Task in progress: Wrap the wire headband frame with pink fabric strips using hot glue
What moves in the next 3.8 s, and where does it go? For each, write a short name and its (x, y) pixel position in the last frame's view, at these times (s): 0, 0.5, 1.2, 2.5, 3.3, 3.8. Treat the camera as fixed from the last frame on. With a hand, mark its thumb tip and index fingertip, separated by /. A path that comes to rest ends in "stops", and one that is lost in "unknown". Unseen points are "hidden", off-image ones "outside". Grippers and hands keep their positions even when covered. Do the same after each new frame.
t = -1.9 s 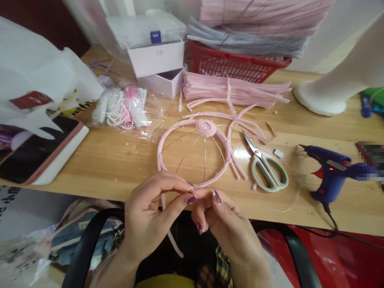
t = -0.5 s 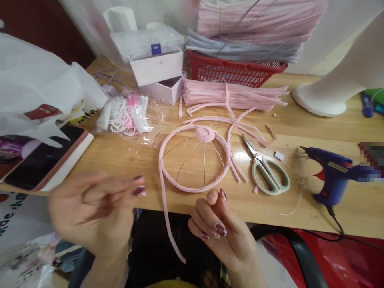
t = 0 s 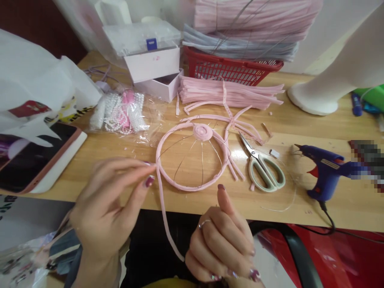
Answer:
pink-wrapped wire headband frame: (192, 156) (192, 156) (192, 156) (192, 156) (207, 162) (211, 197)
left hand: (147, 179)/(156, 169) (194, 202)/(213, 203) (120, 169)/(135, 184) (161, 153)/(163, 150) (161, 156)/(175, 163) (177, 180)/(181, 184)
right hand: (224, 181)/(246, 255) (208, 206)/(196, 282) (193, 247)/outside (241, 198)/(257, 184) (279, 155)/(278, 154) (298, 167)/(289, 162)

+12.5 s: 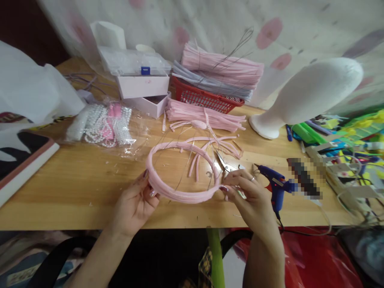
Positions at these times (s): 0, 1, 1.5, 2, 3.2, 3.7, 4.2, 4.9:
pink-wrapped wire headband frame: (184, 171) (189, 173) (189, 165) (192, 168) (202, 177) (210, 190) (212, 194) (204, 190)
left hand: (149, 179)/(147, 170) (151, 168)/(161, 170) unknown
right hand: (223, 184)/(224, 194) (230, 180)/(234, 191) (230, 179)/(235, 189) (227, 186)/(231, 197) (237, 195)/(238, 201) (242, 197)/(243, 202) stops

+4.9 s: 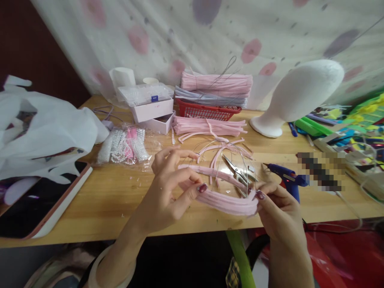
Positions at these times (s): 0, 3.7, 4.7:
pink-wrapped wire headband frame: (220, 190) (213, 180) (206, 174)
left hand: (200, 182)/(201, 191) (180, 175)/(179, 172) (206, 180)/(202, 178)
right hand: (256, 192)/(259, 199) (228, 218)/(218, 229) (236, 191)/(238, 195)

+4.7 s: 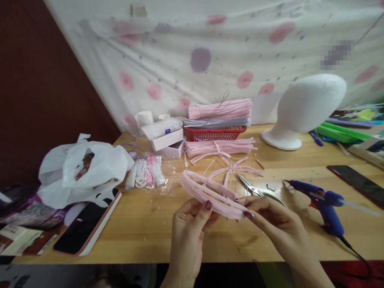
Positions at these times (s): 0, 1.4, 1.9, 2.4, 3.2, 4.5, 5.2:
pink-wrapped wire headband frame: (214, 195) (219, 200) (215, 199) (208, 199) (218, 200) (220, 204) (218, 206)
left hand: (212, 201)/(210, 199) (244, 227)/(250, 222) (231, 215)/(227, 215) (216, 212)/(210, 201) (213, 207)/(212, 203) (231, 211)/(229, 201) (222, 214)/(223, 209)
right hand: (245, 211)/(249, 216) (256, 214)/(241, 212) (276, 221)/(268, 213) (254, 218)/(238, 216) (260, 221)/(240, 221) (259, 218)/(252, 213) (259, 226)/(248, 219)

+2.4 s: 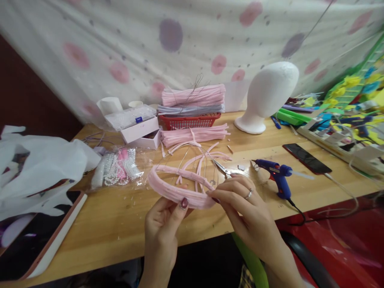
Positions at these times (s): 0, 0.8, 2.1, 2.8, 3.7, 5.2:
pink-wrapped wire headband frame: (181, 186) (191, 185) (192, 189) (190, 192) (192, 190) (194, 184)
left hand: (187, 198)/(183, 188) (186, 193)/(186, 189) (200, 194)/(199, 185) (192, 199)/(194, 193) (185, 204)/(174, 198) (165, 201)/(160, 196)
right hand: (224, 196)/(209, 198) (229, 198)/(211, 202) (228, 196)/(221, 193) (228, 203)/(217, 199) (229, 202)/(221, 197) (228, 198)/(220, 192)

